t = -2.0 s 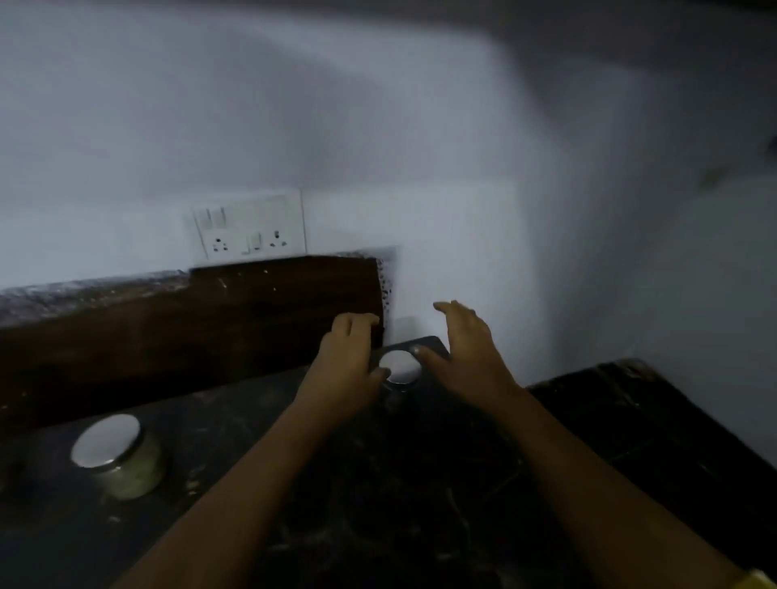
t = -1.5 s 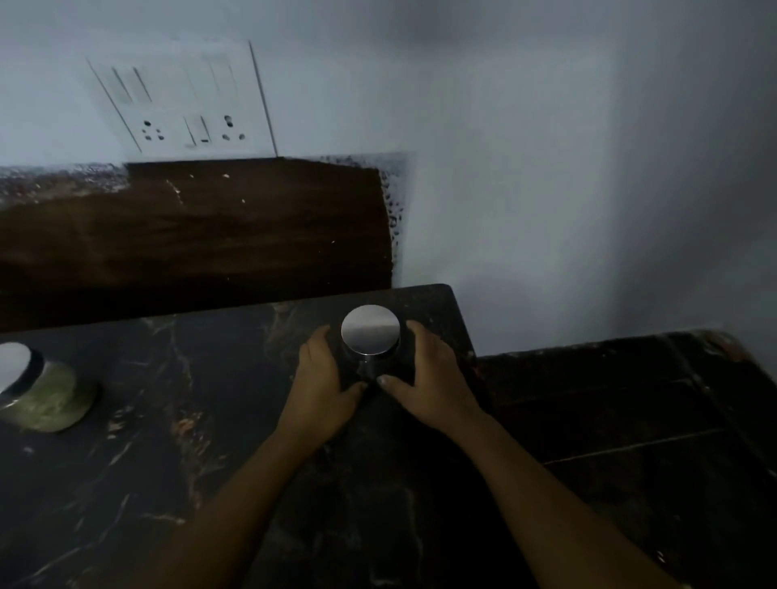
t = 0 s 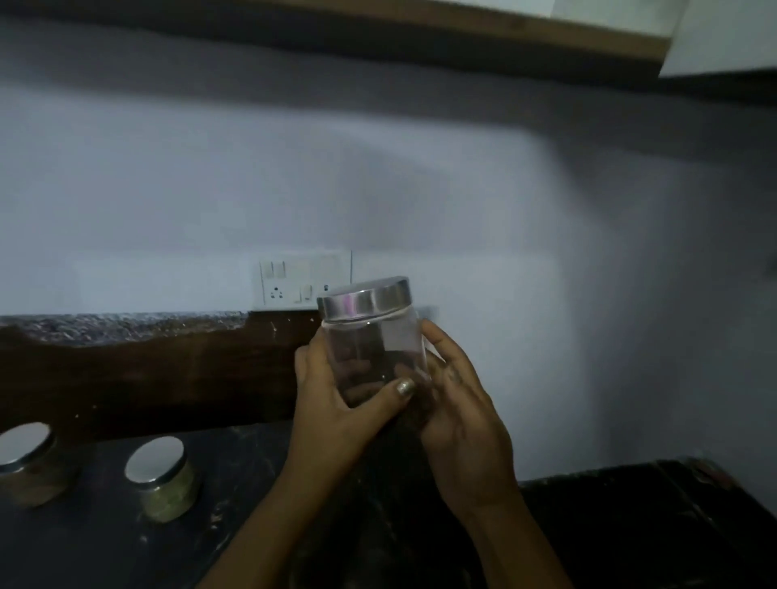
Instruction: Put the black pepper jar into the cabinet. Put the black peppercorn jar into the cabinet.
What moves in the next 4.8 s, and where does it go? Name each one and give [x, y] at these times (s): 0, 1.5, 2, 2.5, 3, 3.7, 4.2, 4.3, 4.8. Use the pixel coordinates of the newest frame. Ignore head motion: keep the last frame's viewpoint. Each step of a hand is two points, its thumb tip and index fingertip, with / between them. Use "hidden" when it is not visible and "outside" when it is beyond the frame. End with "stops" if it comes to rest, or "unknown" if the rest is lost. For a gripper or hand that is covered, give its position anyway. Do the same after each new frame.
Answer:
black pepper jar with silver lid: [374, 346] outside outside outside outside stops
left hand: [414, 392]/[366, 316] outside outside outside [234, 85]/outside [41, 573]/[2, 492] outside outside outside
right hand: [416, 368]/[411, 320] outside outside outside [217, 26]/outside [33, 557]/[94, 456] outside outside outside

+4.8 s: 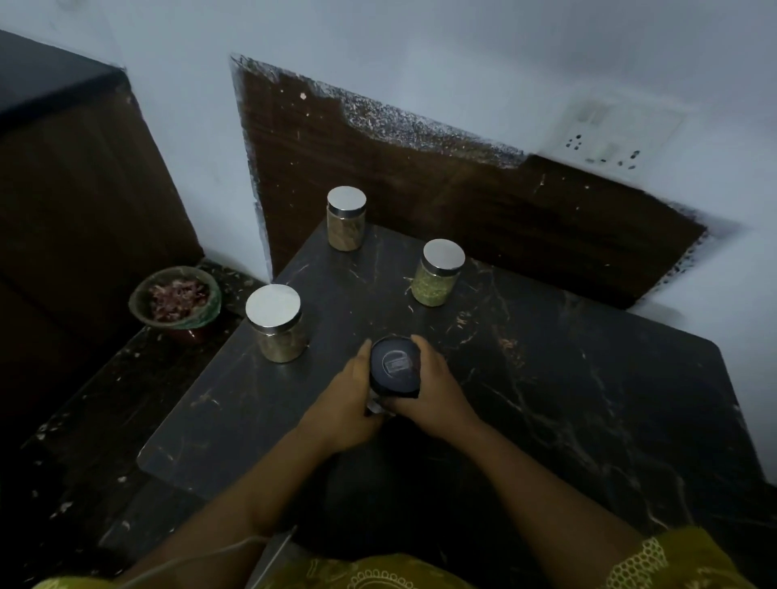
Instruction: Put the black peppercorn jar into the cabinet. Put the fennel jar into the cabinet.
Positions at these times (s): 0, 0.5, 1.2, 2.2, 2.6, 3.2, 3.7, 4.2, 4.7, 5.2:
black peppercorn jar with grey lid: [393, 375] [494, 307] outside hidden hidden outside outside stops
left hand: [399, 411]/[369, 331] [509, 363]/[441, 246] outside unknown
right hand: [379, 403]/[409, 331] [486, 294]/[520, 255] outside unknown

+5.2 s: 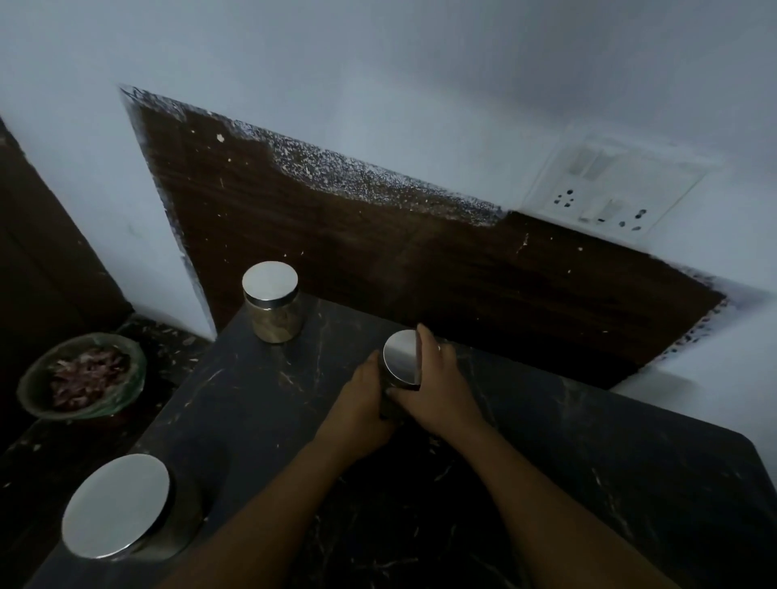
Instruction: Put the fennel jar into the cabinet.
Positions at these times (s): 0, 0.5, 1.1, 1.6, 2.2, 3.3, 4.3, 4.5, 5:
fennel jar with silver lid: [402, 370] [545, 327] hidden hidden hidden hidden hidden hidden hidden
left hand: [412, 413]/[395, 347] [577, 388]/[481, 249] unknown
right hand: [383, 386]/[419, 318] [497, 320]/[572, 216] unknown

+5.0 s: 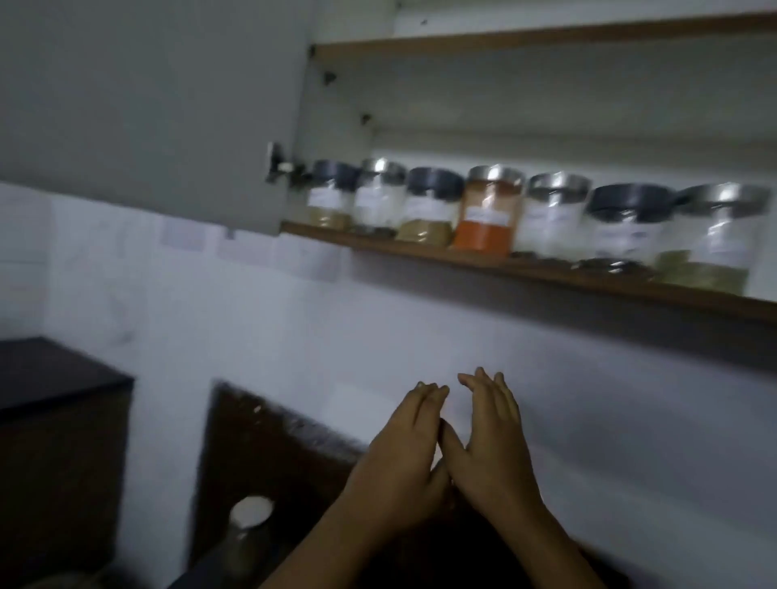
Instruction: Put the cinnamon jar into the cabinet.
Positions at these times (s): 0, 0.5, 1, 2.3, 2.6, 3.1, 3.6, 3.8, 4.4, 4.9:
cinnamon jar with silver lid: outside outside outside [236, 582] [325, 565] [440, 564] [509, 553] [584, 500] outside outside
left hand: [456, 446]/[450, 378] outside/[79, 579] outside outside/[227, 523] outside/[308, 510] outside/[418, 516] [481, 569]/[451, 472] [563, 520]/[531, 424] outside outside
right hand: [436, 410]/[457, 364] outside/[140, 558] outside outside/[272, 533] outside/[366, 532] outside/[481, 527] outside/[565, 528] [584, 561]/[667, 485] outside outside

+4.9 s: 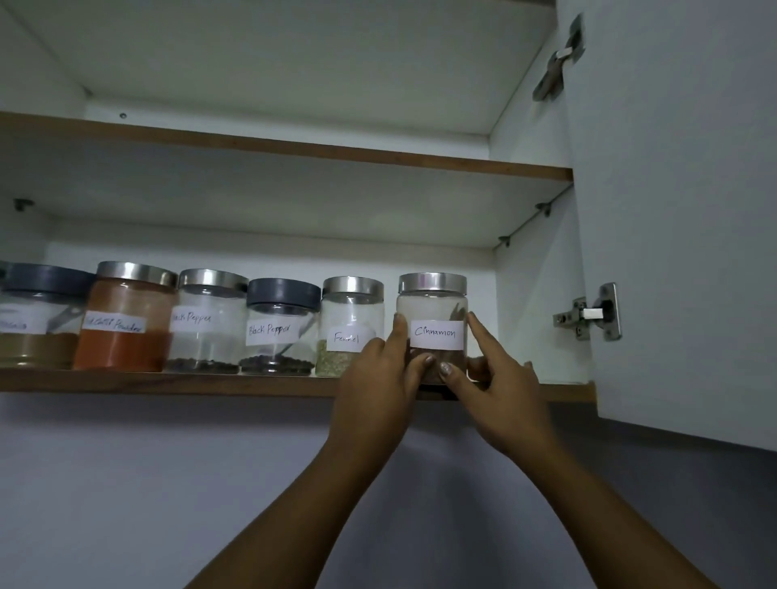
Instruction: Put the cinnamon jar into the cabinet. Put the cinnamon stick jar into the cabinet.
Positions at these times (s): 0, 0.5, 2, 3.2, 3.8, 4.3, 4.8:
cinnamon jar with silver lid: [431, 328] [422, 330] [415, 327] stops
left hand: [425, 350]/[401, 303] [416, 387]/[411, 376] [358, 452]/[364, 409] outside outside outside outside
right hand: [440, 359]/[470, 305] [440, 356]/[462, 318] [369, 409]/[428, 358] outside outside outside unknown

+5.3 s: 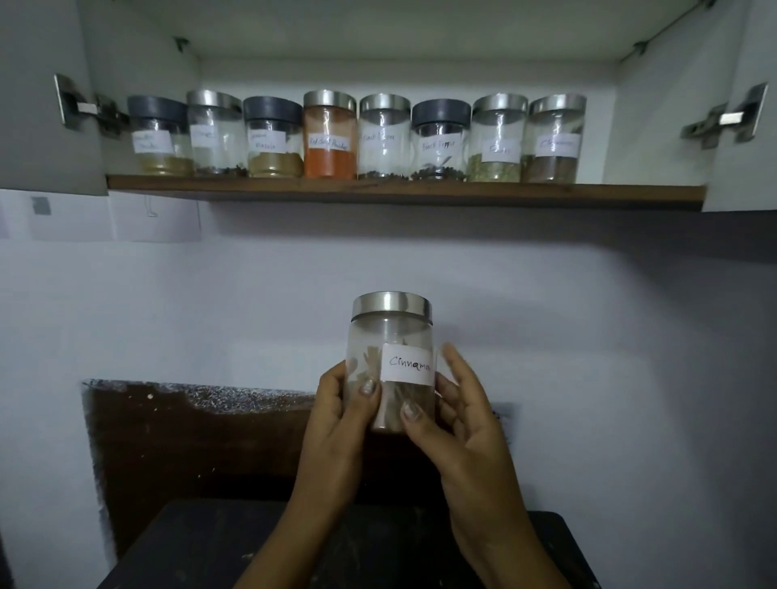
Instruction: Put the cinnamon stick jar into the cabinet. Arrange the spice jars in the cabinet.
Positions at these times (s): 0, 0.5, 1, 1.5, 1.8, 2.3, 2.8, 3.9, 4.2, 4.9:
cinnamon stick jar with silver lid: [391, 362] [470, 369] [608, 305] [681, 146] [657, 132] [637, 138] [634, 134] [582, 124] hidden hidden
left hand: [377, 383]/[377, 358] [451, 399]/[433, 370] [588, 344]/[567, 312] [651, 184]/[647, 150] [630, 171]/[618, 126] [603, 185]/[605, 171] [600, 210]/[622, 165] [284, 202]/[278, 143] [153, 198]/[131, 142] [157, 164]/[98, 72]
right hand: [396, 421]/[435, 337] [449, 434]/[495, 370] [574, 352]/[632, 305] [653, 189]/[703, 137] [637, 166]/[680, 115] [624, 164]/[642, 148] [617, 165]/[633, 168] [393, 202]/[450, 156] [223, 209]/[266, 154] [190, 161]/[208, 73]

